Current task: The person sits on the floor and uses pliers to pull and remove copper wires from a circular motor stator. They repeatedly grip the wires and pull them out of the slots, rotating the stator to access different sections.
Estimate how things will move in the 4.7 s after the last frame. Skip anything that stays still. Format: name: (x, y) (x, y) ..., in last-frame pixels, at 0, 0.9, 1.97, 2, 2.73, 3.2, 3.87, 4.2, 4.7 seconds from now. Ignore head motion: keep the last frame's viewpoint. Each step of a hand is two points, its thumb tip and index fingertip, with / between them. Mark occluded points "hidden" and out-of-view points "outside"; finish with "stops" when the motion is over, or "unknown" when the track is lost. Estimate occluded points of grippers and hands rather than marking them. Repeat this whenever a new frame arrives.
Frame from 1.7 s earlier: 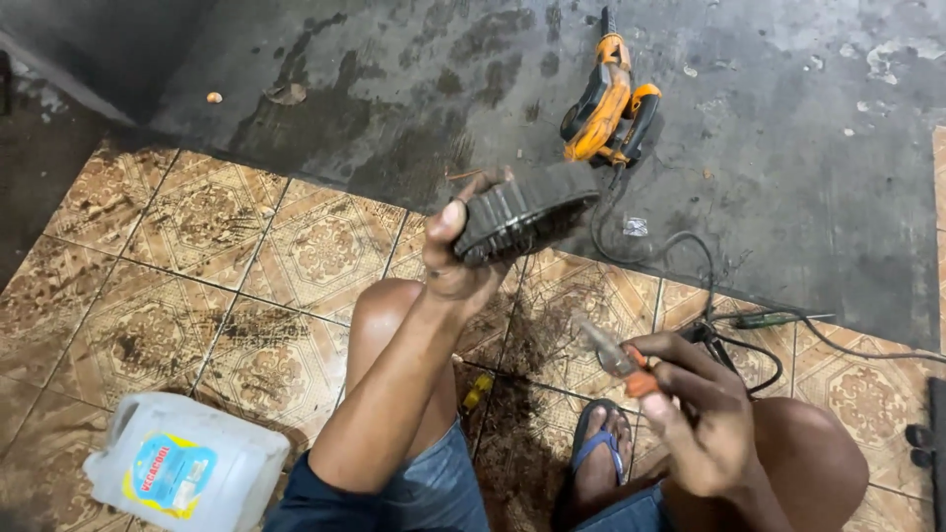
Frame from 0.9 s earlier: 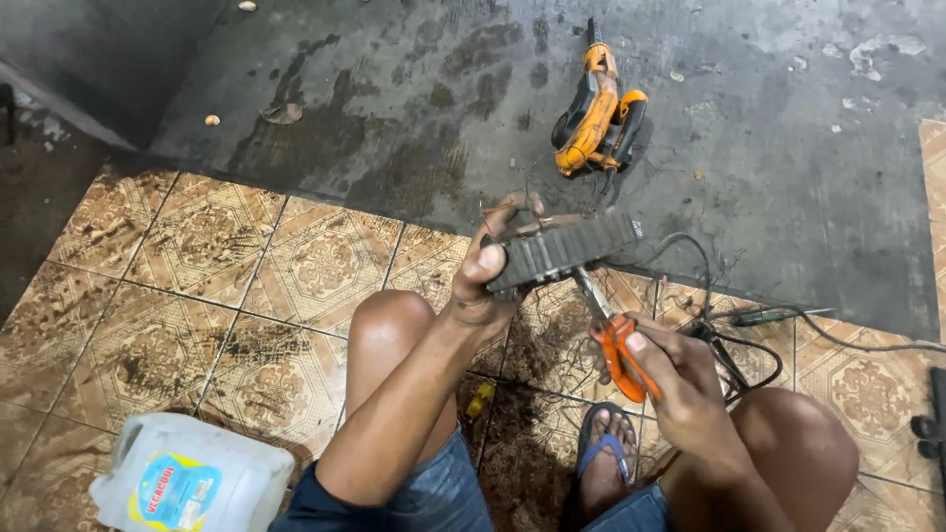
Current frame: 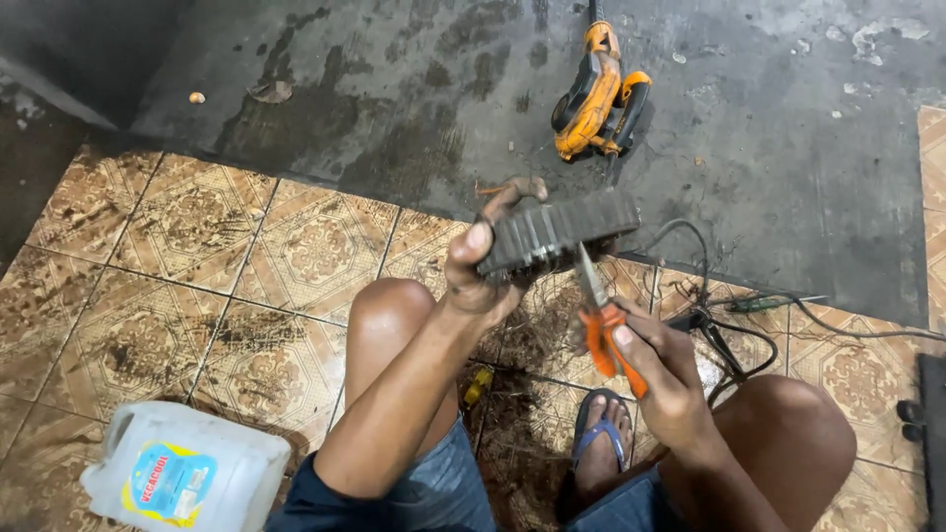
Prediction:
dark ring-shaped motor stator: (559, 233) (530, 212) (593, 264) (595, 265) (507, 191) (573, 235) (586, 259) (588, 259) (511, 195)
orange-handled needle-nose pliers: (603, 319) (639, 378) (648, 303) (651, 304) (645, 293) (653, 251) (645, 237) (652, 225) (709, 266)
thin bent copper wire strand: hidden hidden hidden hidden (685, 203) (760, 149) (685, 311) (689, 298) hidden
left hand: (486, 237)/(542, 195) (454, 213)/(528, 177) (541, 268)/(577, 203) (543, 267)/(579, 204) (438, 169)/(509, 148) (518, 199)/(558, 198) (549, 222)/(580, 226) (557, 226)/(584, 228) (527, 231)/(449, 181)
right hand: (620, 334)/(584, 320) (671, 406)/(638, 383) (654, 302)/(631, 340) (660, 300)/(632, 334) (634, 338)/(626, 316) (589, 271)/(600, 292) (593, 254)/(635, 255) (588, 243)/(644, 232) (690, 293)/(690, 289)

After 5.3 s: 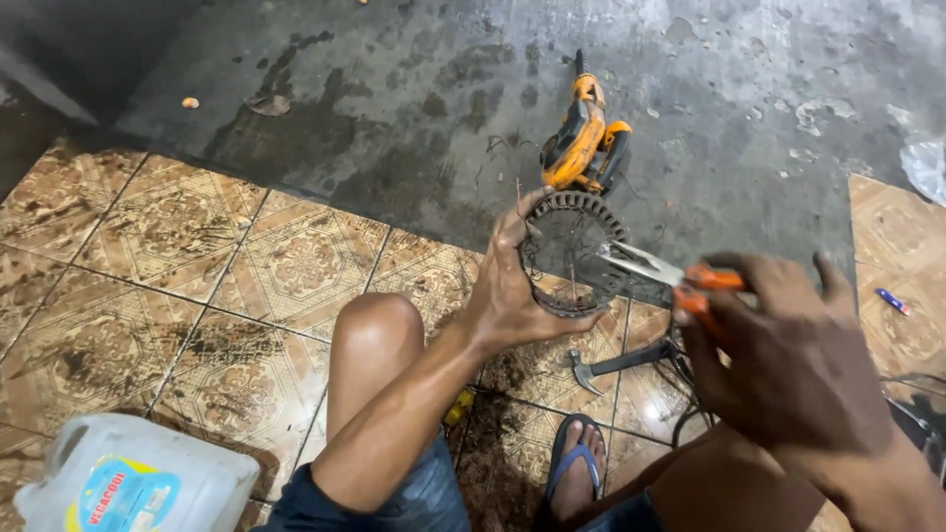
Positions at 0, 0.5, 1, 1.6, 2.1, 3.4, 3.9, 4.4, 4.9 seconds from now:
dark ring-shaped motor stator: (573, 253) (572, 256) (577, 261) (565, 269) (583, 267) (585, 323) (578, 343) (590, 303) (550, 231)
orange-handled needle-nose pliers: (683, 281) (655, 259) (657, 271) hidden hidden (624, 337) (767, 265) (937, 180) (618, 257)
left hand: (600, 317)/(524, 204) (602, 308)/(500, 235) (604, 316)/(548, 201) (583, 323)/(546, 225) (603, 315)/(507, 209) (589, 394)/(583, 265) (583, 414)/(596, 296) (587, 347)/(563, 249) (516, 239)/(513, 208)
right hand: (686, 319)/(683, 308) (646, 303)/(676, 268) (656, 298)/(660, 272) (808, 280)/(817, 284) unknown

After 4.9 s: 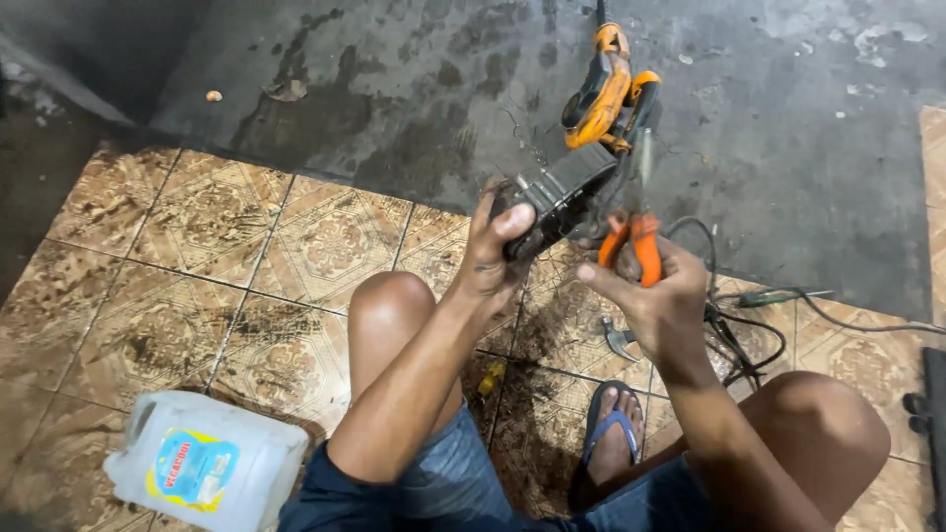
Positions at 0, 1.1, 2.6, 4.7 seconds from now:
dark ring-shaped motor stator: (562, 198) (606, 244) (591, 278) (604, 174)
orange-handled needle-nose pliers: (636, 222) (702, 212) (688, 215) hidden
left hand: (526, 210)/(523, 176) (566, 213)/(600, 203) (536, 250)/(606, 240) (544, 165)/(553, 120)
right hand: (564, 269)/(603, 268) (664, 243)/(675, 233) (710, 205)/(692, 240) unknown

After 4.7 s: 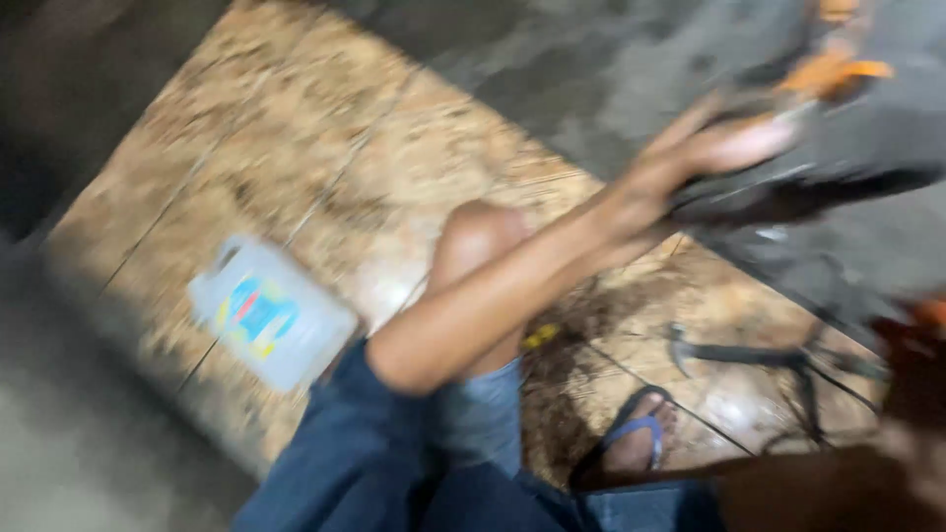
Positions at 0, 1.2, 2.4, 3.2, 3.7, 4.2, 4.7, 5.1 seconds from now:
dark ring-shaped motor stator: (798, 177) (809, 259) (767, 205) (727, 151) (712, 156) (706, 148) (726, 165) (722, 166)
orange-handled needle-nose pliers: hidden outside outside (842, 256) (786, 263) (743, 262) (756, 254) (742, 243)
left hand: (732, 145)/(748, 85) (778, 209)/(825, 154) (709, 193)/(751, 162) (656, 173)/(700, 100) (653, 183)/(680, 91) (644, 175)/(676, 91) (694, 196)/(697, 102) (695, 195)/(691, 106)

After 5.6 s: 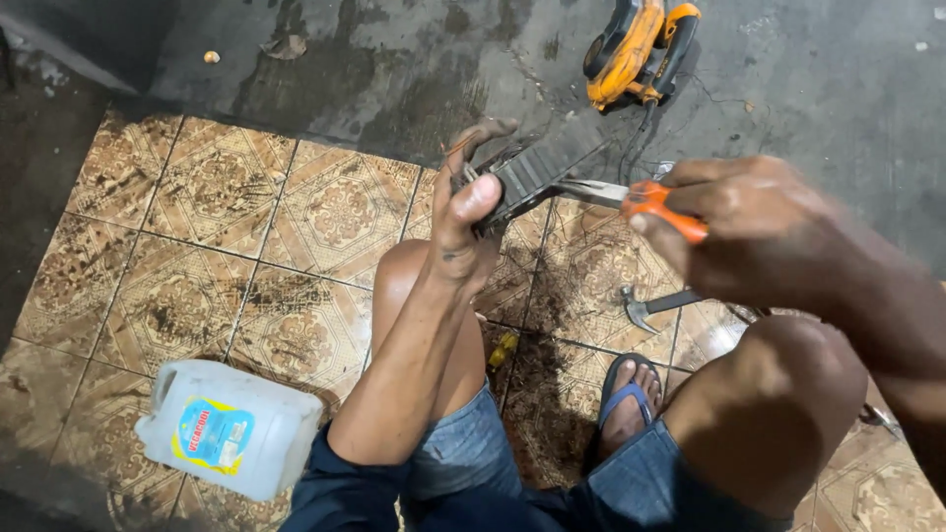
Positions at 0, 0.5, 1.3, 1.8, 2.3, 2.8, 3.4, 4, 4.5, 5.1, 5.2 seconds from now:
dark ring-shaped motor stator: (535, 170) (528, 155) (545, 171) (569, 170) (554, 180) (529, 163) (562, 177) (564, 183) (436, 63) outside outside
orange-handled needle-nose pliers: (639, 199) (654, 223) (643, 231) (620, 222) (651, 208) (680, 255) (634, 242) (645, 219) (666, 244) (705, 196) (711, 189)
left hand: (494, 188)/(504, 129) (483, 175)/(501, 127) (514, 200)/(510, 123) (552, 209)/(519, 123) (502, 194)/(525, 137) (493, 188)/(496, 118) (526, 210)/(531, 122) (539, 204)/(540, 122) (386, 34)/(409, 30) outside outside
right hand: (645, 224)/(660, 229) (656, 239)/(680, 277) (645, 251)/(647, 257) (609, 248)/(642, 245) (649, 217)/(690, 241) (693, 268)/(675, 262) (631, 270)/(640, 243) (636, 234)/(658, 257) (708, 255)/(679, 259) (611, 188)/(596, 202) (661, 164)/(649, 179)

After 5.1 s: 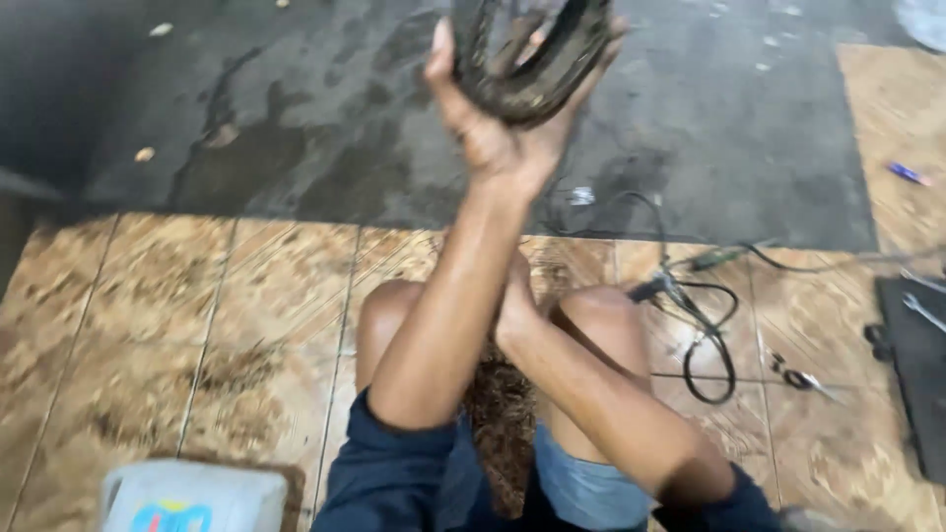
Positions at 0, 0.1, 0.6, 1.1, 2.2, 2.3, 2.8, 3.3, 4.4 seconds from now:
dark ring-shaped motor stator: (529, 47) (567, 67) (499, 147) (435, 164) (450, 157) (451, 157) (443, 165) (450, 170) (457, 191)
orange-handled needle-nose pliers: (586, 218) (590, 212) (612, 182) (541, 211) (546, 231) (550, 232) (537, 253) (526, 261) (523, 277)
left hand: (431, 44)/(541, 7) (471, 72)/(578, 33) (422, 125)/(481, 91) (361, 142)/(436, 119) (410, 175)/(418, 133) (410, 176)/(420, 132) (399, 194)/(411, 126) (403, 202)/(416, 119) (395, 231)/(443, 120)
right hand: (517, 220)/(505, 232) (556, 196)/(546, 209) (641, 163)/(620, 186) (568, 210)/(561, 233) (565, 233)/(540, 236) (570, 234)/(543, 235) (543, 260)/(519, 271) (529, 264)/(515, 298) (532, 265)/(530, 304)

